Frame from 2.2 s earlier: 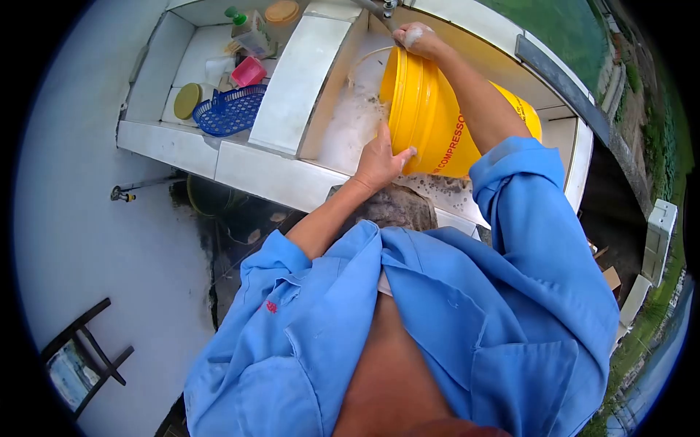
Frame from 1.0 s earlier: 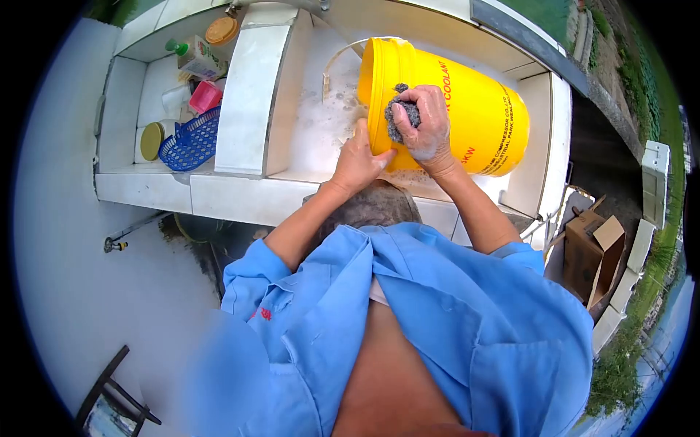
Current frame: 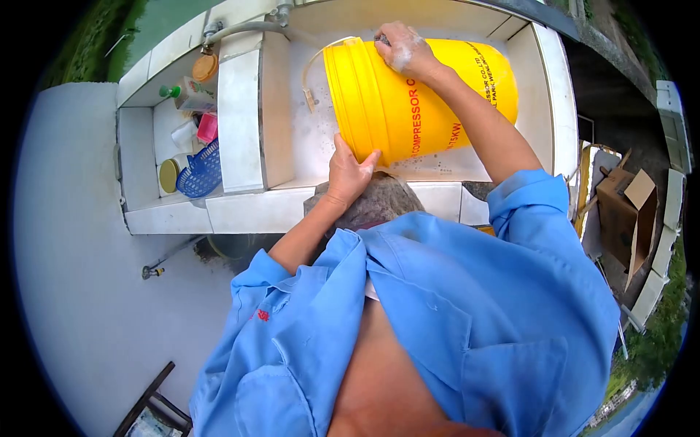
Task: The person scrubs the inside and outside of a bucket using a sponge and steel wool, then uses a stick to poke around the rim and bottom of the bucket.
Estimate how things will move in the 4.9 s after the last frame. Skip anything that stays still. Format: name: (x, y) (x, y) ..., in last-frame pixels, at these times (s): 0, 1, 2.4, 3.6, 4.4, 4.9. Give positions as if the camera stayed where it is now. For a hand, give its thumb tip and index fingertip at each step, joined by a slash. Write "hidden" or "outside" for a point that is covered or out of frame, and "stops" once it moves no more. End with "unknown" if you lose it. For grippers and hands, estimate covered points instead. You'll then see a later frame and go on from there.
yellow plastic bucket: (418, 101) (423, 80) (412, 112) (418, 113) (417, 106) (401, 110)
steel wool scrubber: (383, 40) (520, 72) (471, 58) (382, 145) (372, 108) (370, 37)
left hand: (376, 151)/(352, 135) (378, 96)/(359, 76) (350, 136)/(329, 117) (351, 139)/(328, 123) (355, 141)/(330, 124) (356, 142)/(331, 125)
right hand: (374, 44)/(377, 35) (512, 65)/(520, 58) (463, 57)/(461, 54) (383, 142)/(377, 127) (367, 101)/(366, 85) (360, 27)/(360, 28)

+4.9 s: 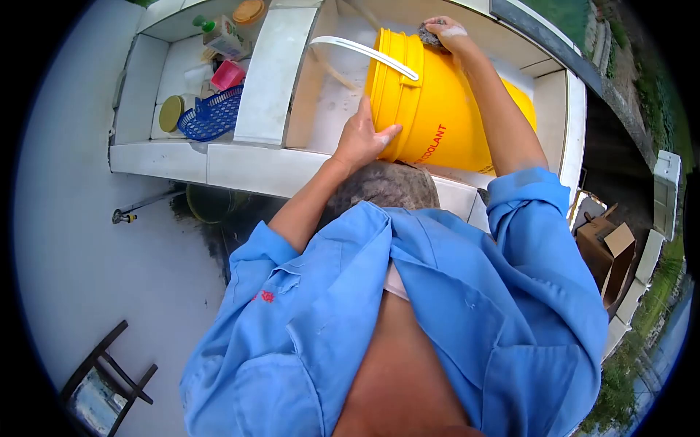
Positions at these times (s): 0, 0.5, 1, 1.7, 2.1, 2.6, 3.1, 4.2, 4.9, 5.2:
yellow plastic bucket: (446, 109) (435, 101) (452, 99) (451, 112) (443, 111) (442, 107) (442, 112) (447, 109) (452, 95) (453, 93)
steel wool scrubber: (430, 36) (404, 31) (417, 60) (528, 114) (506, 144) (487, 92) (488, 111) (429, 128) (518, 135) (519, 87)
left hand: (396, 125)/(374, 102) (395, 132)/(375, 105) (371, 43)/(358, 33) (402, 42)/(400, 38) (388, 64)/(381, 67) (368, 89)/(363, 85) (375, 95)/(370, 91) (405, 28)/(402, 36) (404, 70)/(387, 61) (399, 76)/(382, 69)
right hand: (426, 24)/(423, 25) (398, 21)/(404, 24) (415, 52)/(423, 46) (528, 105)/(528, 103) (505, 143)/(511, 128) (485, 89)/(482, 93) (487, 108)/(490, 96) (426, 138)/(428, 120) (516, 132)/(524, 119) (519, 84)/(515, 82)

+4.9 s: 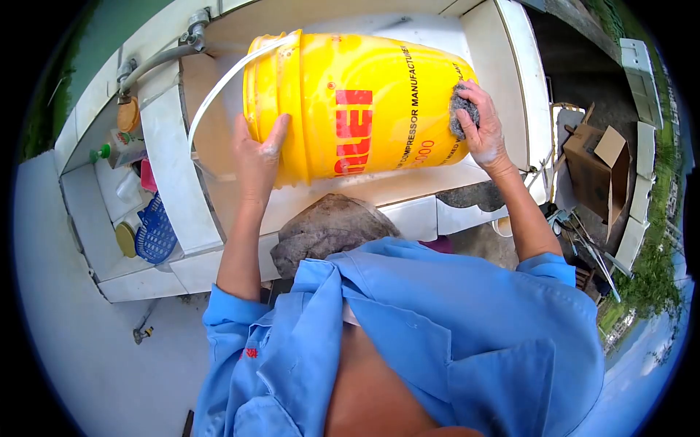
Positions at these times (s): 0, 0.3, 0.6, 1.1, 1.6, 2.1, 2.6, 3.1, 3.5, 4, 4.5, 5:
yellow plastic bucket: (359, 107) (361, 101) (365, 113) (373, 126) (368, 124) (379, 126) (366, 130) (387, 118) (362, 107) (358, 114) (358, 125) (360, 125)
steel wool scrubber: (463, 110) (445, 39) (447, 52) (474, 100) (419, 55) (329, 132) (312, 46) (346, 130) (429, 125) (420, 39) (451, 109) (412, 46)
left hand: (288, 114)/(268, 109) (287, 123)/(267, 122) (285, 132)/(266, 135) (299, 149)/(277, 139) (303, 174)/(273, 170) (308, 172)/(277, 168) (288, 188)/(270, 179) (292, 39)/(291, 50) (262, 119)/(262, 113) (269, 172)/(262, 163) stops
right hand: (459, 107)/(463, 87) (443, 35)/(438, 33) (441, 53)/(435, 51) (473, 99)/(475, 85) (411, 50)/(410, 55) (340, 142)/(329, 123) (306, 53)/(311, 41) (356, 154)/(350, 136) (433, 136)/(433, 116) (419, 34)/(413, 33) (459, 107)/(456, 93) (408, 42)/(402, 43)

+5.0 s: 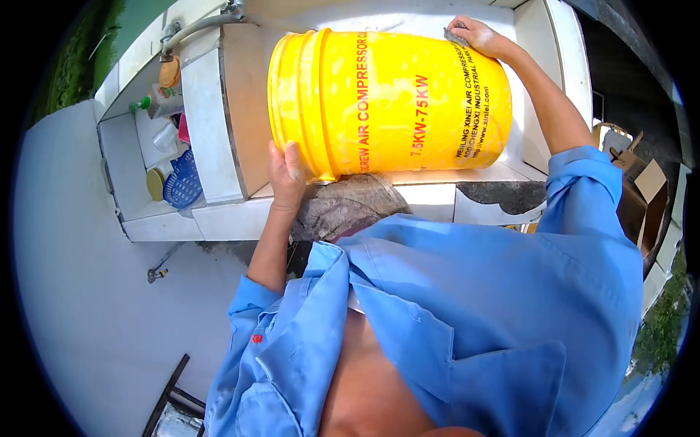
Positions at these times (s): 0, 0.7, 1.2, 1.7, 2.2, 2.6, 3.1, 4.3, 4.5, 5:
yellow plastic bucket: (388, 104) (388, 105) (380, 123) (400, 76) (398, 79) (396, 82) (398, 84) (369, 109) (365, 96) (362, 107)
steel wool scrubber: (456, 35) (349, 130) (383, 89) (504, 135) (495, 145) stops
thin forked stick: (565, 181) (565, 181) (565, 181) (565, 181) (569, 183) (562, 185) (560, 187) (415, 190) (408, 200) (326, 106)
left hand: (290, 139)/(288, 130) (292, 118)/(291, 119) (292, 110)/(292, 113) (285, 39)/(293, 46) (285, 47)/(294, 57) (286, 56)/(293, 64) (284, 63)/(291, 69) (275, 109)/(283, 100) (260, 91)/(275, 84) (280, 77)/(287, 76)
right hand: (447, 29)/(442, 29) (339, 142)/(327, 129) (375, 108)/(373, 94) (532, 133)/(543, 121) (566, 177)/(569, 187) (561, 180)/(563, 184) (573, 178)/(577, 188) (408, 158)/(376, 157) (398, 170)/(376, 168) (298, 128)/(316, 126)

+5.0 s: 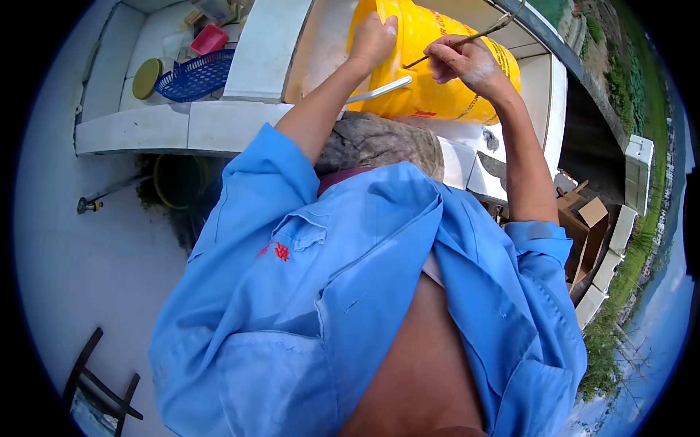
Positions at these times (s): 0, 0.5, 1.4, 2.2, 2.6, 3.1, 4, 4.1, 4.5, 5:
yellow plastic bucket: (435, 68) (430, 64) (433, 68) (434, 70) (434, 73) (432, 67) (441, 51) stops
thin forked stick: (468, 40) (440, 26) (455, 33) (479, 45) (492, 64) (503, 94) (447, 94) (436, 94) (443, 92) (440, 87)
left hand: (393, 16)/(385, 22) (397, 19)/(387, 23) (398, 24)/(401, 28) (398, 26)/(399, 25) (400, 51)/(384, 40) (373, 71)/(389, 39) (394, 40)/(400, 14) (394, 37)/(403, 11) (396, 34)/(403, 10) (397, 31)/(404, 9)
right hand: (434, 43)/(431, 53) (416, 38)/(427, 52) (427, 43)/(432, 60) (434, 49)/(440, 63) (446, 60)/(443, 75) (468, 73)/(456, 74) (434, 60)/(425, 55) (424, 59)/(418, 53) (434, 59)/(430, 52) (428, 50)/(420, 45)

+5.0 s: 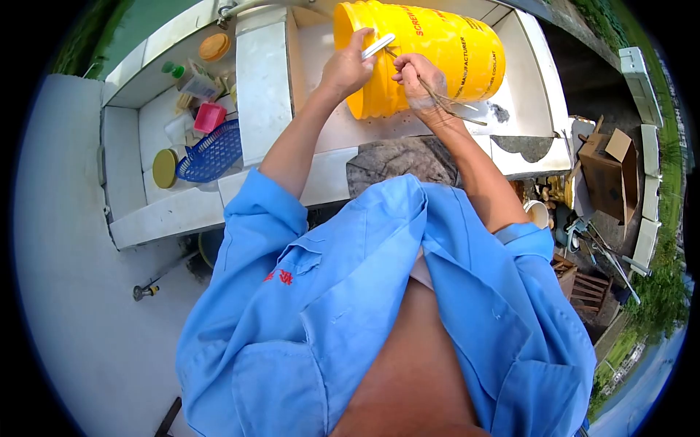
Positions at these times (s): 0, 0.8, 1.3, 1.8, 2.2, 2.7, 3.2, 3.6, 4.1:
yellow plastic bucket: (421, 57) (421, 59) (422, 58) (421, 59) (421, 59) (422, 62) (426, 66) (432, 69) (419, 74)
thin forked stick: (431, 92) (450, 86) (453, 86) (451, 89) (448, 108) (452, 109) (459, 95) (500, 97) (479, 93)
left hand: (372, 55)/(368, 31) (372, 55)/(368, 31) (373, 54)/(368, 29) (374, 54)/(369, 29) (373, 53)/(369, 28) (374, 68)/(359, 30) (364, 17)/(365, 18) (367, 92)/(370, 77) (365, 17)/(368, 25)
right hand: (406, 62)/(398, 60) (420, 59)/(405, 58) (423, 66)/(414, 65) (423, 69)/(411, 70) (421, 85)/(413, 84) (426, 84)/(414, 86) (439, 78)/(429, 79) (481, 73)/(475, 72) (476, 74)/(453, 72)

